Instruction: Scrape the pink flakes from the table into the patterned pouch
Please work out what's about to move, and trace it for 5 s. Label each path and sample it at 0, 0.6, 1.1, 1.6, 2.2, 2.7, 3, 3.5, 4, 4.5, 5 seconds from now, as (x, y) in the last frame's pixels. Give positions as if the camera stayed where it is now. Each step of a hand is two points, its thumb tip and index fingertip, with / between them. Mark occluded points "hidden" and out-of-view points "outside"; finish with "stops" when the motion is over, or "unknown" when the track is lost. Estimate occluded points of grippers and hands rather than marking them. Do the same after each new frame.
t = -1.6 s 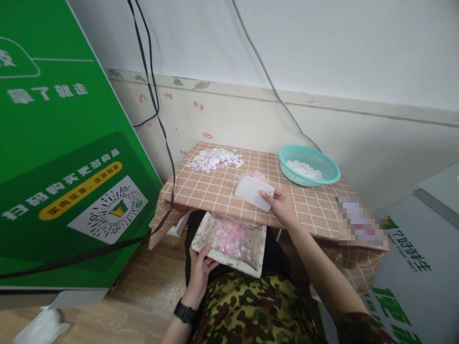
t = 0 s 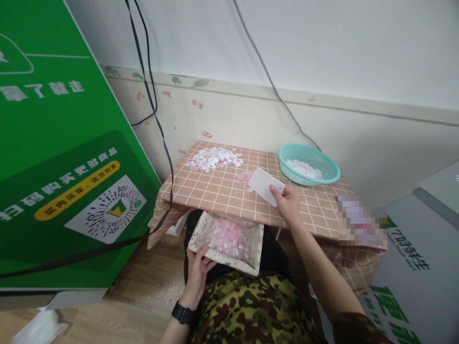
white scraper card: (265, 186) (258, 190) (251, 188) (248, 185) (245, 204) (270, 192) (269, 189) (269, 189) (268, 192) (251, 192) (253, 204)
right hand: (270, 186)/(269, 189) (265, 190)/(263, 191) (257, 188)/(255, 190) (253, 186)/(253, 190) (255, 204)/(252, 205) (276, 194)/(277, 199) (273, 191)/(273, 194) (274, 190)/(274, 195) (273, 193)/(273, 197) (258, 191)/(257, 193) (264, 204)/(260, 205)

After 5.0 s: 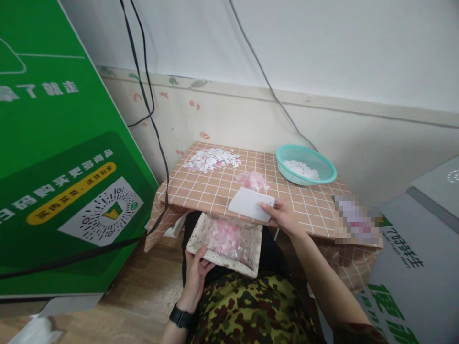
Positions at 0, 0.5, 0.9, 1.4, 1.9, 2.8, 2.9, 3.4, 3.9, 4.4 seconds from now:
white scraper card: (252, 204) (275, 193) (263, 190) (243, 186) (242, 202) (265, 181) (266, 179) (263, 182) (263, 179) (249, 181)
patterned fabric pouch: (225, 244) (225, 243) (226, 243) (226, 244) (226, 243) (235, 245) (236, 246) (239, 248) (234, 246) (230, 245)
left hand: (205, 246)/(198, 239) (206, 246)/(198, 240) (206, 245)/(199, 237) (205, 245)/(198, 238) (206, 246)/(198, 239) (214, 248)/(205, 245) (215, 248)/(206, 245) (217, 248)/(208, 242) unknown
right hand: (262, 205)/(258, 205) (283, 193)/(279, 193) (269, 190)/(267, 193) (249, 186)/(252, 195) (249, 202)/(245, 200) (273, 178)/(276, 188) (272, 178)/(276, 188) (269, 178)/(272, 189) (269, 178)/(270, 187) (256, 182)/(253, 184)

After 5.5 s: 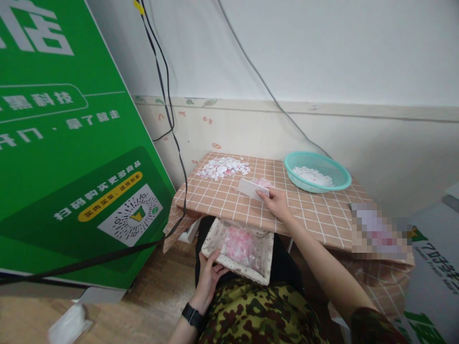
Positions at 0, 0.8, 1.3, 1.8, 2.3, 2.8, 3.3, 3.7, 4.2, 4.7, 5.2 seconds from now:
white scraper card: (253, 190) (243, 188) (238, 190) (240, 202) (241, 215) (287, 203) (267, 191) (274, 193) (269, 202) (258, 210) (298, 196)
patterned fabric pouch: (239, 249) (227, 243) stops
left hand: (218, 250)/(211, 248) (209, 246)/(202, 244) stops
right hand: (259, 191)/(261, 199) (249, 189)/(248, 193) (245, 191)/(246, 196) unknown

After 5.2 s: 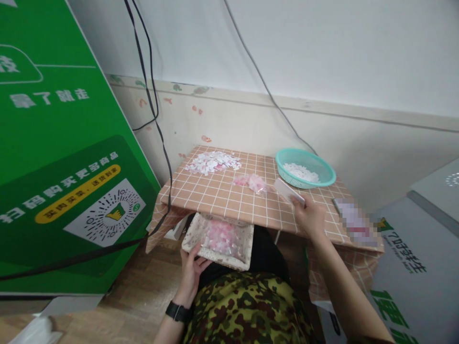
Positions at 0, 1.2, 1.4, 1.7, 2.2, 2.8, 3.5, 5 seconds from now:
white scraper card: (289, 192) (267, 203) (270, 202) (271, 197) (275, 204) (261, 200) (264, 201) (250, 208)
right hand: (292, 196)/(292, 198) (273, 205)/(275, 213) (273, 202)/(276, 211) (276, 199)/(278, 208) (278, 205)/(280, 212) (265, 203)/(266, 209) (268, 206)/(268, 210) (256, 209)/(257, 215)

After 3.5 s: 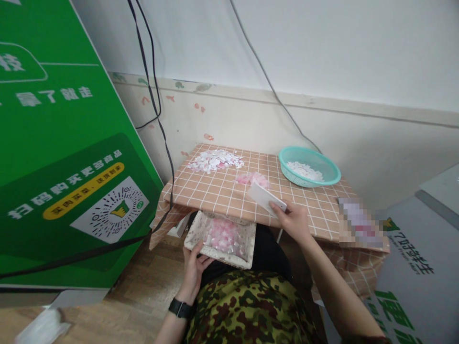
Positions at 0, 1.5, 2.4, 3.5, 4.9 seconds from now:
white scraper card: (267, 200) (252, 207) (275, 194) (264, 197) (262, 195)
right hand: (271, 205)/(270, 209) (258, 207)/(260, 214) (279, 197)/(279, 201) (270, 198)/(272, 205) (266, 197)/(265, 201)

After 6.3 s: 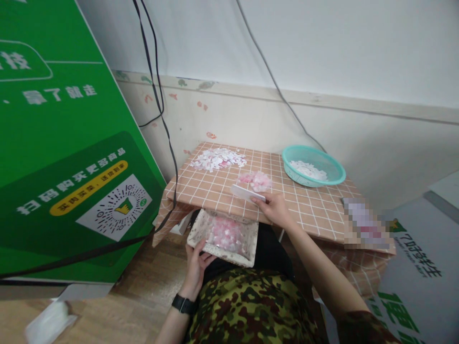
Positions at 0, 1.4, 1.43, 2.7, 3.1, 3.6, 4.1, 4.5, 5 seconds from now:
white scraper card: (247, 195) (263, 201) (268, 198) (253, 196) (265, 196) (267, 192) (279, 196) (274, 196) (274, 191)
right hand: (254, 198)/(252, 198) (268, 204)/(266, 208) (272, 203)/(271, 207) (258, 200)/(257, 204) (270, 198)/(272, 205) (271, 196)/(272, 202) (285, 198)/(286, 203) (279, 197)/(280, 202) (280, 194)/(280, 197)

